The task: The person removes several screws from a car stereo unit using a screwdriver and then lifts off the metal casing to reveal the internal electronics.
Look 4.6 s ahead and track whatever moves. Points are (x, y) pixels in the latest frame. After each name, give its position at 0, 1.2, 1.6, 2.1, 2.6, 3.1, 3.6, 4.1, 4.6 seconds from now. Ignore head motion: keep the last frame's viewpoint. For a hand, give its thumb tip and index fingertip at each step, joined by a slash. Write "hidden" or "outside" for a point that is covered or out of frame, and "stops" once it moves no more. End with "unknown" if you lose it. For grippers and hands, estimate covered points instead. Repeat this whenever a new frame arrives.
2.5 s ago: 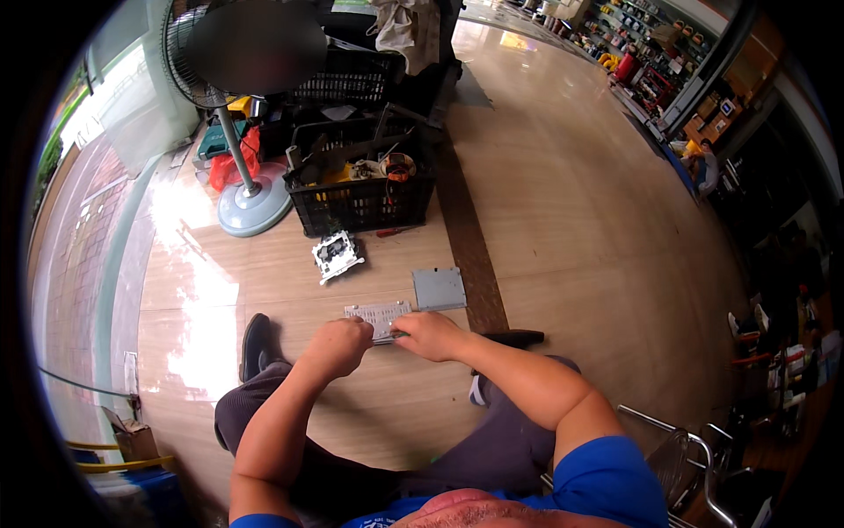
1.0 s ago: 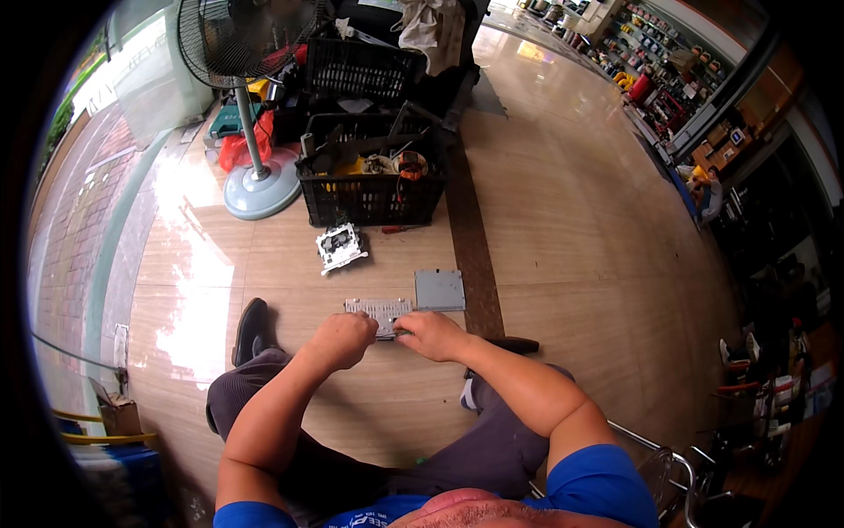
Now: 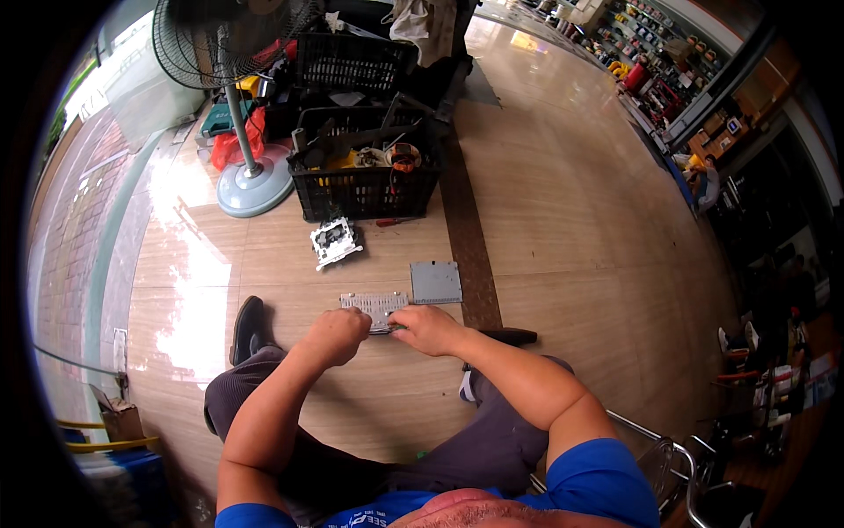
screwdriver with green-black handle: (390, 327) (396, 307) stops
left hand: (359, 333)/(357, 332) (359, 304)/(361, 301) (352, 307)/(358, 303) (365, 306)/(359, 304) (369, 309)/(361, 307) (360, 303)/(357, 301) (362, 306)/(356, 305) stops
right hand: (395, 335)/(393, 324) (404, 317)/(404, 304) stops

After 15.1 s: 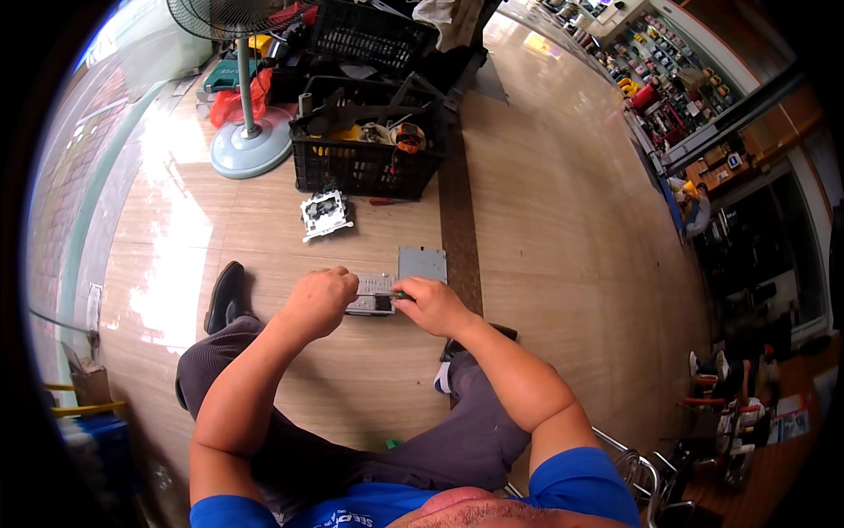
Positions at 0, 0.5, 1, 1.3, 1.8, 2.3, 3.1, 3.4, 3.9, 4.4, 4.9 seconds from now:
screwdriver with green-black handle: (388, 294) (387, 295) (387, 296) (387, 296) (392, 293) (403, 289) (391, 287) (399, 282) stops
left hand: (353, 296)/(346, 292) (339, 297)/(344, 296) (342, 299)/(345, 296) (355, 300)/(346, 295) (351, 294)/(348, 293) (362, 293)/(366, 286) (361, 300)/(360, 295) (371, 294)/(368, 293) (367, 297)/(363, 296) (364, 286)/(360, 285) (373, 290)/(369, 289)
right hand: (397, 304)/(396, 291) (396, 302)/(396, 290) (398, 302)/(396, 291) (396, 302)/(394, 290) (401, 300)/(399, 289) (407, 294)/(404, 285) (394, 292)/(390, 282) (399, 290)/(395, 278) (402, 289)/(398, 279) stops

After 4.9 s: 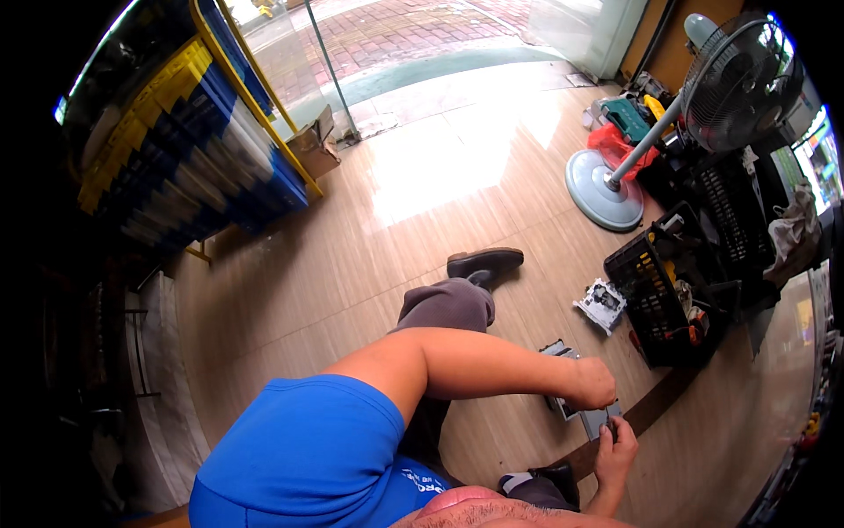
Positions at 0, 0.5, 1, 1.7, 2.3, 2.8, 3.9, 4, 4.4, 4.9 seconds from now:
screwdriver with green-black handle: (609, 421) (608, 424) (604, 423) (621, 414) (635, 411) (589, 399) stops
left hand: (593, 404)/(590, 399) (596, 411)/(591, 400) (596, 405)/(591, 394) (610, 372)/(604, 363) (585, 380)/(590, 370) (569, 388)/(582, 377) (564, 392)/(580, 382) stops
right hand: (606, 428)/(611, 420) (603, 431)/(611, 421) (598, 432)/(607, 424) (617, 428)/(621, 422) (622, 426)/(630, 421) (579, 424)/(585, 416) stops

